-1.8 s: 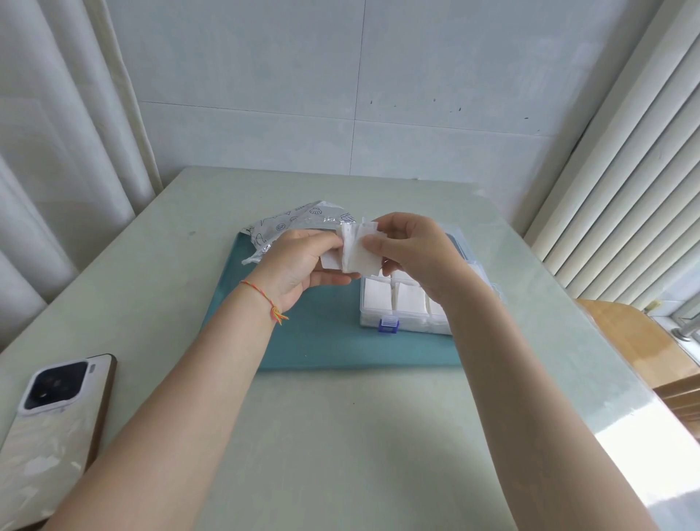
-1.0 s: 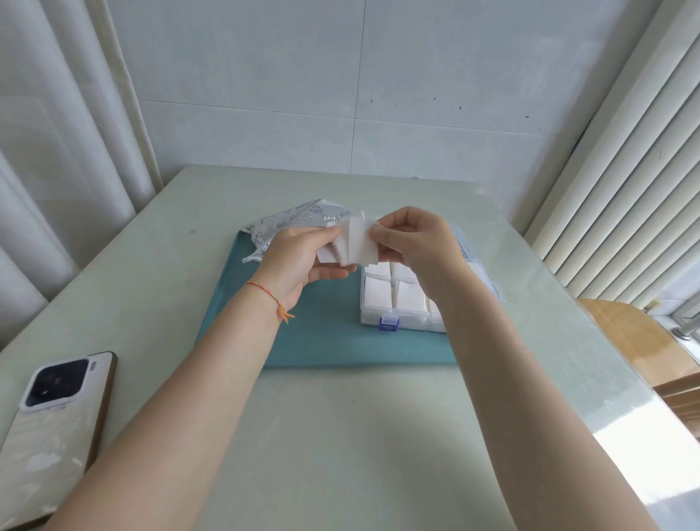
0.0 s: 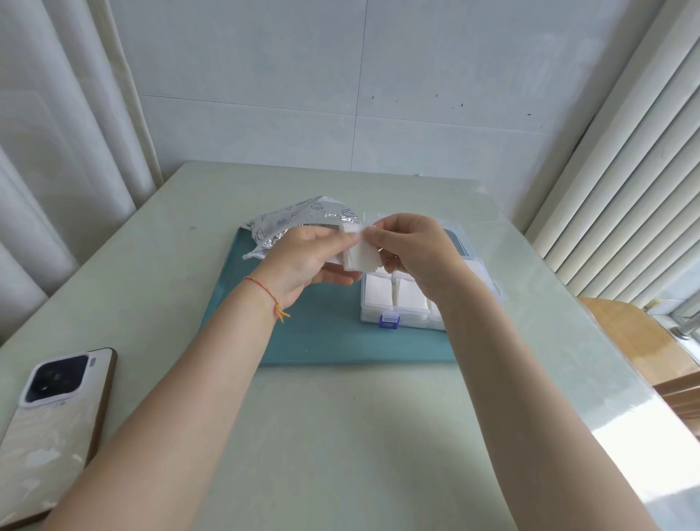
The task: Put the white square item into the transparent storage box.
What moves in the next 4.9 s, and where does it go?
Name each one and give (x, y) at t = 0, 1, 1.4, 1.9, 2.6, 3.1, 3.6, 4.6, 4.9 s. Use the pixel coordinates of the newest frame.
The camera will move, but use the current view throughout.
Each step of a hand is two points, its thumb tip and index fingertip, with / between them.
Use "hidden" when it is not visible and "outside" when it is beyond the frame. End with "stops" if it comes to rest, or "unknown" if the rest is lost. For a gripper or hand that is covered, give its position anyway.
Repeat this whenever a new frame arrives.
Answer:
stack of white square pads: (359, 247) (342, 245) (358, 252) (354, 255) (351, 252) (441, 261) (481, 301) (476, 313) (477, 311)
left hand: (355, 235)/(362, 246) (340, 241)/(348, 242) (353, 235)/(374, 243) (353, 255)/(364, 248) (367, 250)/(380, 242) (452, 262)/(443, 253) (455, 289)/(460, 291) (461, 291)/(466, 303) (436, 260)/(449, 268)
right hand: (367, 231)/(372, 239) (402, 219)/(401, 220) (370, 238)/(374, 240) (351, 262)/(359, 228) (336, 280)/(342, 228) (445, 250)/(449, 247) (487, 285)/(491, 284) (482, 285)/(481, 288) (460, 245)/(468, 254)

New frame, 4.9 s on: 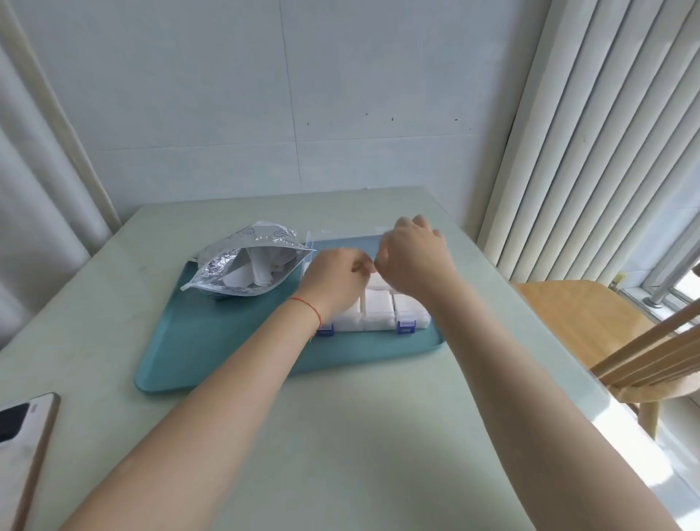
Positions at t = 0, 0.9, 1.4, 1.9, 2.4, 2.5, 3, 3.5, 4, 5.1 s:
stack of white square pads: hidden (246, 261) (284, 262) (289, 262) (273, 271) (277, 272) (281, 279) (276, 281) (275, 280) (283, 284)
left hand: (358, 264)/(373, 270) (205, 266)/(217, 252) (281, 252)/(304, 257) (280, 245)/(310, 252) (276, 241)/(298, 263) (276, 236)/(302, 261) (274, 231)/(307, 263) (264, 225)/(307, 257) (267, 225)/(300, 256) (296, 242)/(321, 252)
right hand: (377, 248)/(388, 255) (262, 265)/(257, 273) (289, 263)/(298, 252) (303, 240)/(306, 241) (321, 229)/(317, 232) (308, 243)/(305, 247) (291, 258)/(290, 260) (267, 313)/(265, 245) (272, 307)/(276, 257) (268, 314)/(278, 260)

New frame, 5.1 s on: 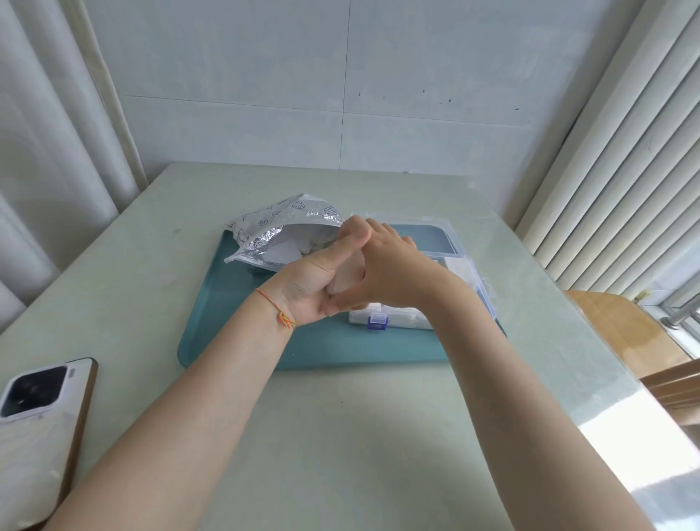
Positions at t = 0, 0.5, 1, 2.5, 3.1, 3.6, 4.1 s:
stack of white square pads: (347, 272) (384, 260) (471, 289) (469, 310) stops
left hand: (369, 228)/(393, 243) (395, 202)/(425, 252) (457, 262)/(457, 280) (461, 295)/(461, 318) (269, 247)/(282, 245) (247, 258)/(252, 224) (251, 256)/(257, 224)
right hand: (328, 302)/(340, 244) (394, 250)/(393, 254) (483, 275)/(481, 271) (474, 305)/(469, 288) (344, 249)/(335, 254) (296, 248)/(297, 230) (301, 242)/(296, 249)

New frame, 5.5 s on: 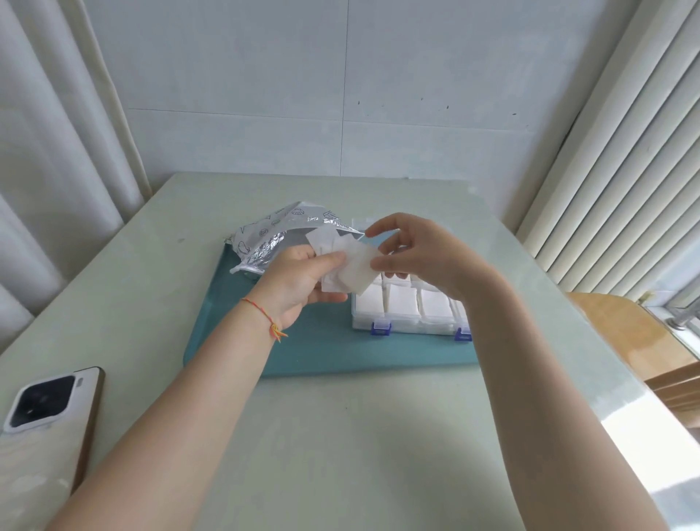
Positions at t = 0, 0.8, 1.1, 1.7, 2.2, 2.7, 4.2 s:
stack of white square pads: (345, 262) (342, 259) (336, 251) (329, 256) (343, 254) (333, 257) (335, 258)
left hand: (344, 255)/(350, 257) (347, 253)/(354, 251) (332, 248)/(340, 246) (323, 249)/(337, 251) (330, 247)/(352, 248) (319, 251)/(338, 252) (323, 254)/(340, 256)
right hand: (377, 266)/(369, 243) (370, 250)/(371, 245) (363, 247)/(370, 249) (378, 233)/(381, 233) (352, 244)/(365, 243) (372, 227)/(379, 227) (342, 267)/(356, 258)

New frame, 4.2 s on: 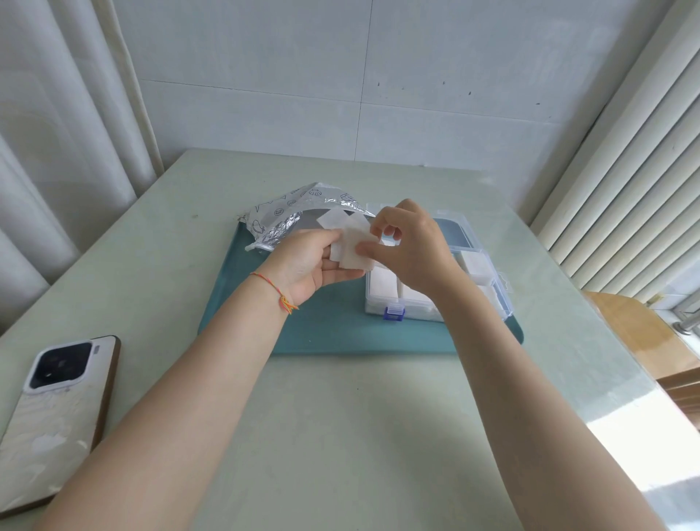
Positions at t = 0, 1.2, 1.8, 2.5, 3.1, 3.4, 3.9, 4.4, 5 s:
stack of white square pads: (352, 241) (367, 253) (366, 241) (364, 266) (354, 252) (361, 257) (365, 251) (432, 262) (489, 302)
left hand: (339, 237)/(357, 240) (363, 264)/(379, 260) (345, 264)/(365, 251) (362, 241)/(378, 250) (346, 251)/(359, 247) (345, 226)/(367, 246) (356, 246)/(370, 243) (436, 235)/(423, 234) (479, 279)/(483, 274)
right hand: (358, 249)/(374, 242) (359, 239)/(362, 230) (390, 211)/(384, 211) (356, 252)/(378, 250) (393, 213)/(396, 216) (363, 245)/(369, 245) (365, 239)/(374, 232) (441, 256)/(438, 251) (486, 286)/(479, 286)

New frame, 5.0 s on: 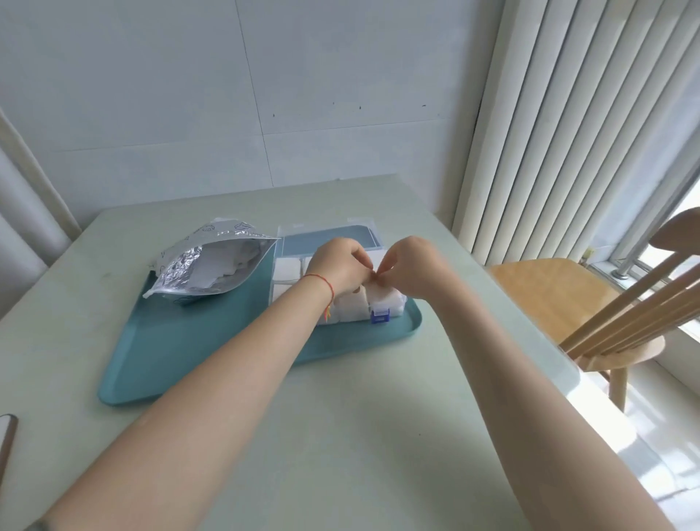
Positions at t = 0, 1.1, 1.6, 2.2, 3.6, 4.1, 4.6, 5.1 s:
stack of white square pads: hidden hidden hidden hidden (219, 280) (208, 268) (243, 260) (239, 263)
silver foil pouch: (211, 259) (211, 259) (207, 246) (187, 251) (174, 252) stops
left hand: (372, 275)/(371, 269) (278, 241)/(283, 250) (160, 279)/(167, 246) (170, 280)/(192, 252) (207, 282)/(208, 289) (208, 267)/(212, 261) (226, 244)/(245, 246) (228, 249)/(253, 248)
right hand: (380, 279)/(374, 281) (327, 254)/(323, 258) (214, 265)/(217, 258) (206, 264)/(212, 261) (223, 270)/(221, 274) (222, 264)/(233, 264) (255, 257)/(264, 252) (241, 263)/(259, 269)

